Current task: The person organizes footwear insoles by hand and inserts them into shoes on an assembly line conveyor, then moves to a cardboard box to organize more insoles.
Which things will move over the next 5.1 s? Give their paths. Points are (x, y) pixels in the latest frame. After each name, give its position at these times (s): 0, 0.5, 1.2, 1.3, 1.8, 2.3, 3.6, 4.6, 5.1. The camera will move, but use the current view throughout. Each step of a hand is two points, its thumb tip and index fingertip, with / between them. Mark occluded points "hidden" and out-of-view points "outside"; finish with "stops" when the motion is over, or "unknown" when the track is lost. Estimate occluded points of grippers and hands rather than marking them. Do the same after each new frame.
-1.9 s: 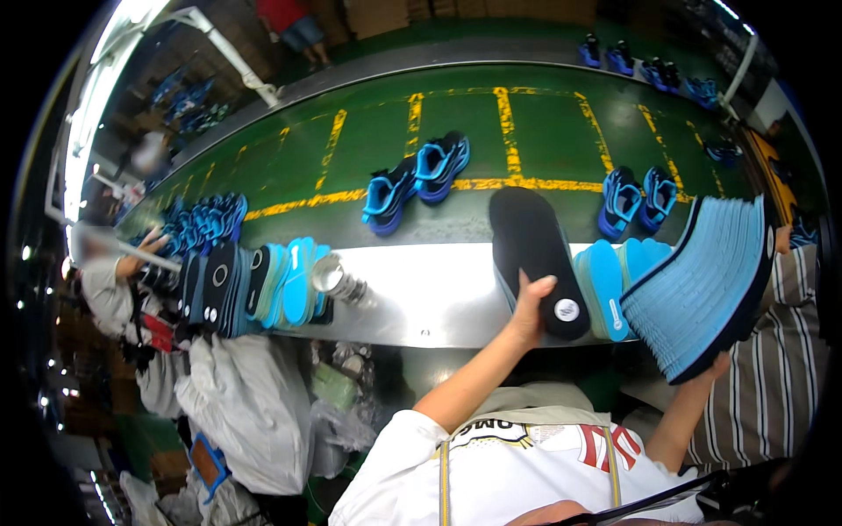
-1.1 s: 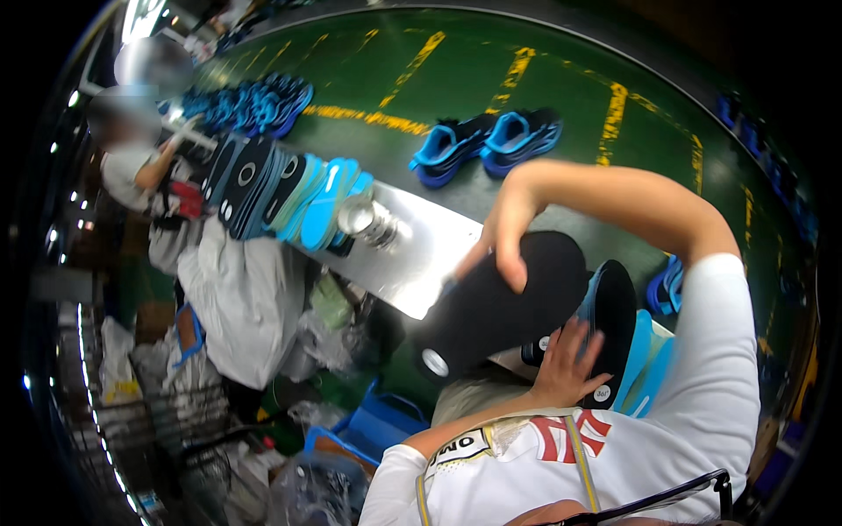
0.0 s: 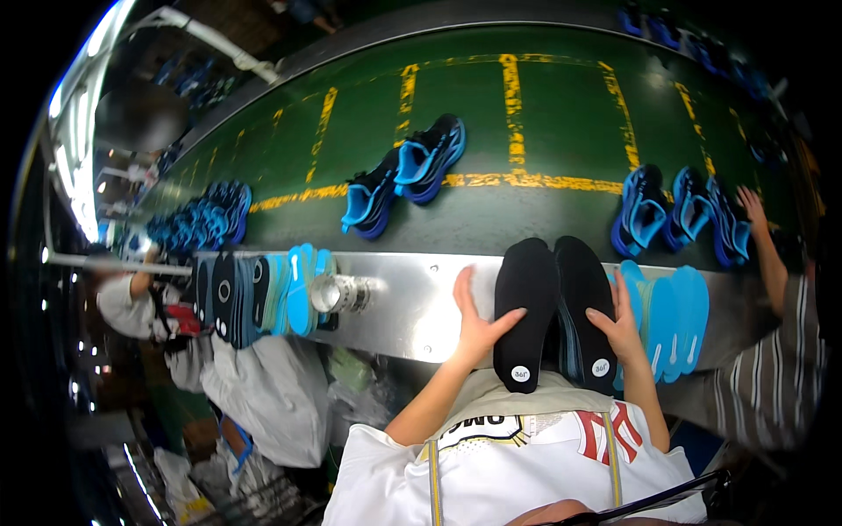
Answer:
stack of black insoles: (524, 313) (540, 312) (571, 293) stops
stack of black insoles: (584, 313) (588, 311) (685, 280) stops
black and blue sneaker: (371, 197) (371, 197) (371, 197) (374, 193) (402, 149) (509, 166) (519, 176) stops
black and blue sneaker: (429, 159) (429, 159) (429, 159) (429, 159) (441, 154) (554, 165) stops
black insole with white sticker: hidden hidden hidden hidden (567, 292) (570, 124) (521, 183) (517, 178) (525, 185)
left hand: (510, 305)/(471, 269) (506, 279)/(542, 283) (387, 221)/(379, 203) (361, 223)/(357, 204) (415, 189)/(423, 172) (541, 194)/(541, 166) (518, 145)/(510, 160) (516, 163)/(510, 143) (527, 190)/(527, 169)
right hand: (591, 313)/(612, 271) (624, 320)/(590, 315) (664, 369)/(676, 345) (632, 358)/(647, 332) (573, 360)/(601, 348) (593, 181)/(598, 173) (529, 194)/(529, 194) (522, 222)/(548, 226) (559, 255)/(555, 249)

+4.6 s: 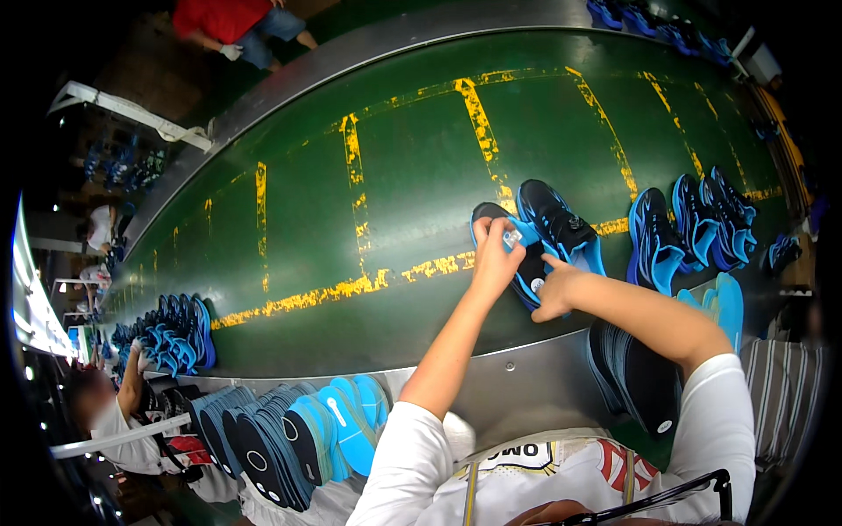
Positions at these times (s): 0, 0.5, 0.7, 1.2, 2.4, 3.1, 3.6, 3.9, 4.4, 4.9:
black and blue sneaker: (513, 256) (522, 265) (513, 258) (498, 242) (510, 256) stops
black and blue sneaker: (559, 227) (559, 227) (559, 227) (559, 227) (566, 242) (574, 245) stops
black insole with white sticker: hidden hidden hidden (687, 351) (734, 286) (576, 250) (573, 248) (571, 251) (574, 254) (591, 261)
left hand: (516, 246)/(506, 225) (542, 285)/(541, 265) (511, 248)/(500, 232) (511, 247)/(499, 232) (569, 244)/(559, 209) (574, 218)/(559, 230) (575, 221)/(558, 232) (576, 223)/(559, 233) (577, 224)/(566, 214) (571, 246)/(564, 225)
right hand: (538, 315)/(560, 303) (582, 341)/(574, 331) (562, 317)/(557, 311) (526, 306)/(507, 259) (737, 345)/(739, 331) (588, 269)/(589, 261) (589, 269)/(587, 267) (577, 263)/(578, 260) (584, 270)/(582, 264) (612, 298)/(605, 281)

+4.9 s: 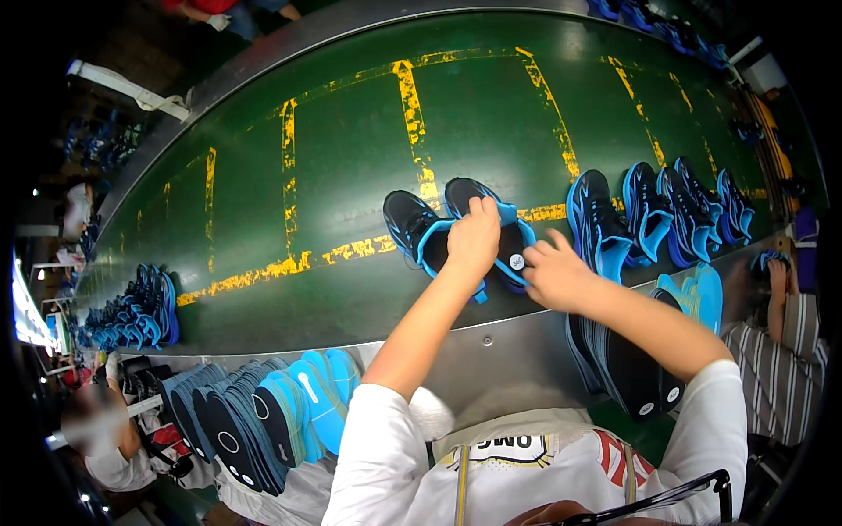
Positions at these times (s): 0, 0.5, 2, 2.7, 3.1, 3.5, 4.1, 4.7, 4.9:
black and blue sneaker: (597, 224) (597, 224) (597, 224) (597, 224) (604, 216) (590, 214) (586, 213) (576, 212) (576, 210)
black insole with white sticker: (512, 250) (512, 250) (532, 266) (528, 257) (526, 251) stops
black insole with white sticker: hidden hidden hidden hidden (685, 332) (776, 279) (703, 216) (647, 216) (640, 212)
left hand: (495, 233)/(486, 211) (486, 231)/(482, 217) (509, 285)/(516, 257) (519, 279)/(521, 264) (637, 240)/(626, 205) (609, 194)/(594, 173) (593, 174)/(583, 186) (587, 175)/(573, 198) (588, 178)/(576, 197)
right hand: (535, 291)/(531, 272) (546, 299)/(540, 283) (582, 309)/(562, 292) (623, 312)/(612, 284) (652, 402)/(676, 377) (705, 340)/(715, 316) (651, 237)/(649, 233) (613, 248)/(608, 244) (598, 233)/(598, 225)

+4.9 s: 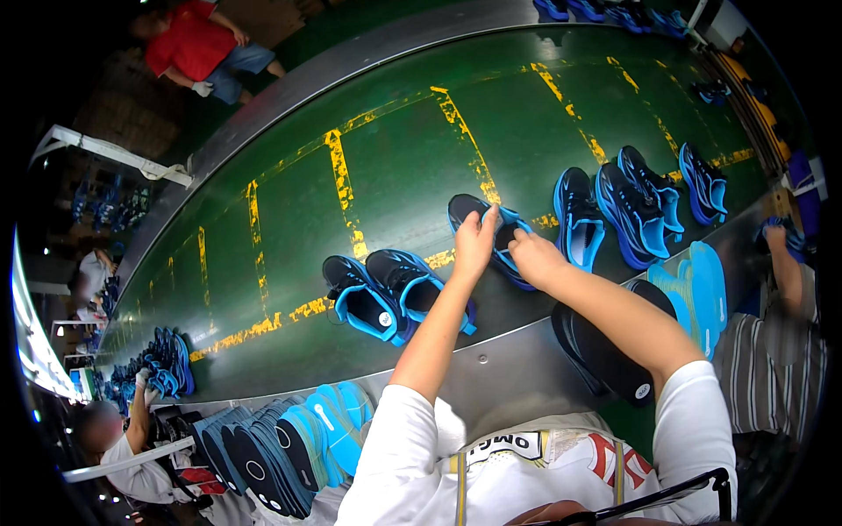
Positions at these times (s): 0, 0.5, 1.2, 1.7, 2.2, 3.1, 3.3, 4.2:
left hand: (491, 210)/(485, 232) (492, 210)/(483, 235) (490, 211)/(480, 234) (495, 216)/(483, 206) (509, 226)/(490, 221) (497, 236)/(486, 231) (503, 256)/(494, 257) (423, 355)/(422, 367)
right hand: (516, 261)/(516, 253) (523, 261)/(520, 259) (521, 265)/(522, 261) (540, 271)/(539, 273) (496, 267)/(486, 256) (548, 292)/(535, 274) (572, 309)/(552, 297) (714, 345)/(714, 327)

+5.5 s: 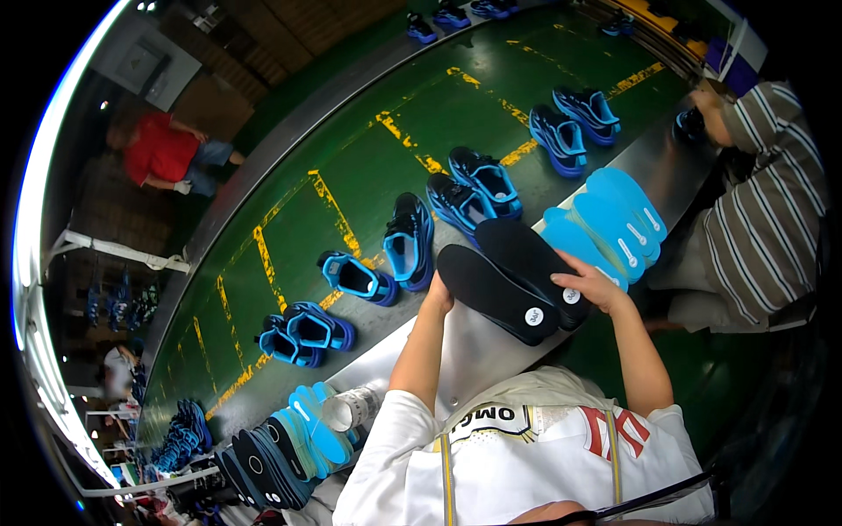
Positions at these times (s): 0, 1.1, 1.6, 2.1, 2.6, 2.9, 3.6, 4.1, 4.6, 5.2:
stack of black insoles: (495, 295) (526, 288) stops
stack of black insoles: (533, 270) (541, 238) stops
black and blue sneaker: (410, 241) (413, 238) (434, 231) (430, 232) (434, 234) (434, 236) (427, 232) (418, 242) (422, 243) (413, 238)
black insole with white sticker: hidden (542, 243) (433, 231) (423, 231) (431, 230) (437, 235) (426, 233) stops
black insole with white sticker: hidden hidden hidden hidden hidden hidden hidden hidden (550, 259) (570, 259)
left hand: (448, 256)/(463, 255) (403, 230)/(389, 205) (415, 207)/(409, 219) (417, 211)/(416, 218) (416, 213)/(416, 229) (412, 212)/(409, 218) (425, 231)/(415, 219) (413, 242)/(405, 237) (410, 244)/(404, 239) (473, 206)/(456, 186)
right hand: (556, 278)/(553, 252) (589, 287)/(594, 246) (455, 235)/(465, 236) (453, 255)/(459, 241) (452, 247)/(454, 246) (462, 252)/(463, 250) (471, 262)/(474, 256) (479, 264)/(476, 259) (568, 272)/(555, 244) (599, 305)/(588, 261)

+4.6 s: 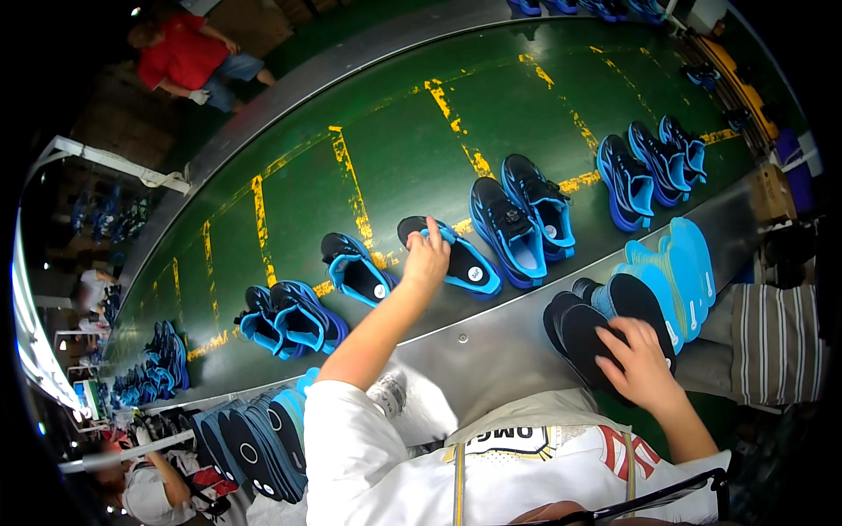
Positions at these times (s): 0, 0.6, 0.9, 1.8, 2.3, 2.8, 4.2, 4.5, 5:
black insole with white sticker: (592, 345) (605, 340) (587, 248) (518, 244) (518, 250) (532, 249) (518, 244) stops
left hand: (436, 252)/(431, 243) (522, 239)/(510, 209) (507, 203)/(493, 191) (502, 199)/(491, 215) (503, 203)/(490, 220) (504, 212)/(491, 219) (506, 212)/(495, 221) (504, 211)/(493, 220) (502, 215)/(493, 214)
right hand: (603, 363)/(603, 333) (614, 393)/(621, 351) (608, 308)/(611, 275) (527, 276)/(534, 260) (518, 255)/(519, 251) (560, 283)/(564, 263) (529, 263)/(529, 259) (520, 256)/(520, 253) (523, 265)/(524, 262)

